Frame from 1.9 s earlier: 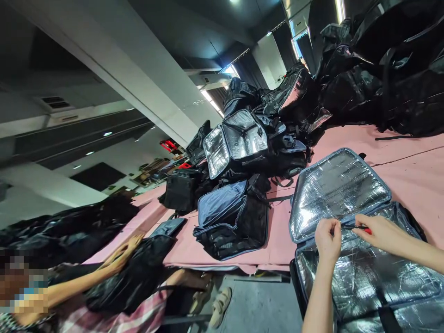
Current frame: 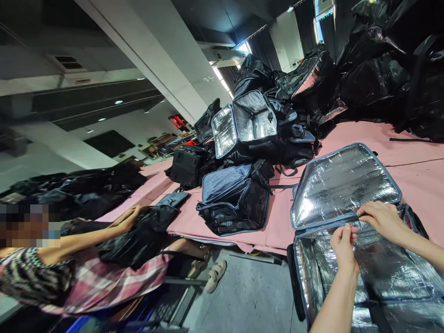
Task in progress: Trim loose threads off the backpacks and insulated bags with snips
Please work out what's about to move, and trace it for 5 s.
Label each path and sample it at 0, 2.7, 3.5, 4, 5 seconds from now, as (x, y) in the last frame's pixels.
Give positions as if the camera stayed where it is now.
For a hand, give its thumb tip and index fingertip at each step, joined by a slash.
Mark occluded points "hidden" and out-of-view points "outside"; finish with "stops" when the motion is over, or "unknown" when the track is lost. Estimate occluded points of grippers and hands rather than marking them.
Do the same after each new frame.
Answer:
black backpack with foil and blue-grey lining: (361, 242) (386, 217) (385, 240) stops
red-handled thread snips: (368, 216) (407, 212) (409, 213) outside (407, 195)
right hand: (361, 215)/(358, 217) (395, 215)/(382, 211) (396, 214)/(388, 207) (418, 214)/(394, 215) (387, 209)/(385, 211)

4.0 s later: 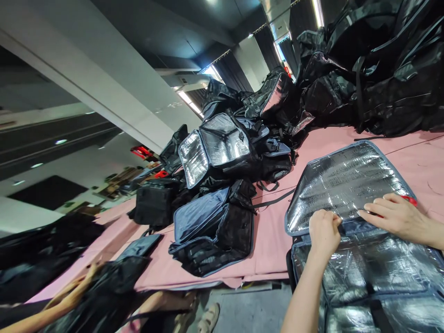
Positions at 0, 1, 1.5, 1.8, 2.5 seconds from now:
black backpack with foil and blue-grey lining: (359, 245) (359, 244) (362, 244) (363, 245) (368, 242)
red-handled thread snips: (395, 204) (367, 194) (375, 190) (373, 185) hidden
left hand: (335, 219)/(339, 224) (335, 220)/(337, 224) (335, 220)/(337, 224) (334, 221)/(337, 225) (349, 237)/(356, 238)
right hand: (377, 212)/(360, 217) (354, 211)/(354, 213) (359, 208)/(362, 211) (357, 208)/(363, 212) unknown

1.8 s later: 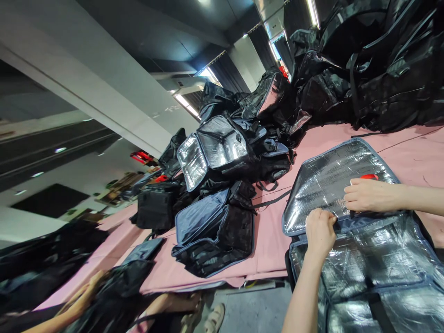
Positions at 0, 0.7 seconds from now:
left hand: (330, 218)/(333, 222) (344, 234)/(350, 234)

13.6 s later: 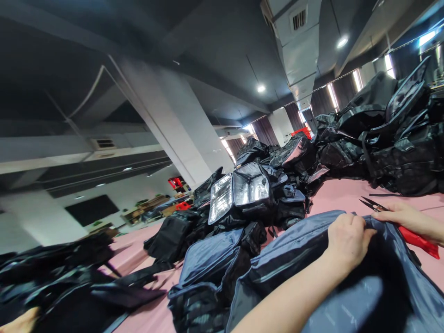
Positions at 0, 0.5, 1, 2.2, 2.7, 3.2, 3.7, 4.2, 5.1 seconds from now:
black backpack with foil and blue-grey lining: (340, 280) (338, 278) (337, 279) (325, 305) (309, 318) (313, 308) (317, 302) (324, 296) (323, 299)
red-handled thread snips: hidden (379, 205) (406, 195) (373, 201) (347, 211) (321, 222) (323, 222) (322, 223) (320, 225)
left hand: (375, 231)/(362, 227) (354, 223)/(358, 225) (354, 223)/(356, 230) (271, 259)/(270, 256) (248, 271)/(256, 265) (290, 256)/(292, 250) (307, 242)/(306, 239) (307, 238)/(308, 240) (308, 245)/(310, 248)

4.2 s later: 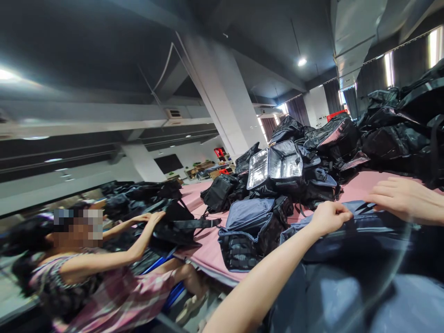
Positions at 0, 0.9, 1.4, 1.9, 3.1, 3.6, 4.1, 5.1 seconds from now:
red-handled thread snips: (373, 206) (371, 208) (368, 212) (385, 210) (386, 241) (382, 212) hidden (384, 212)

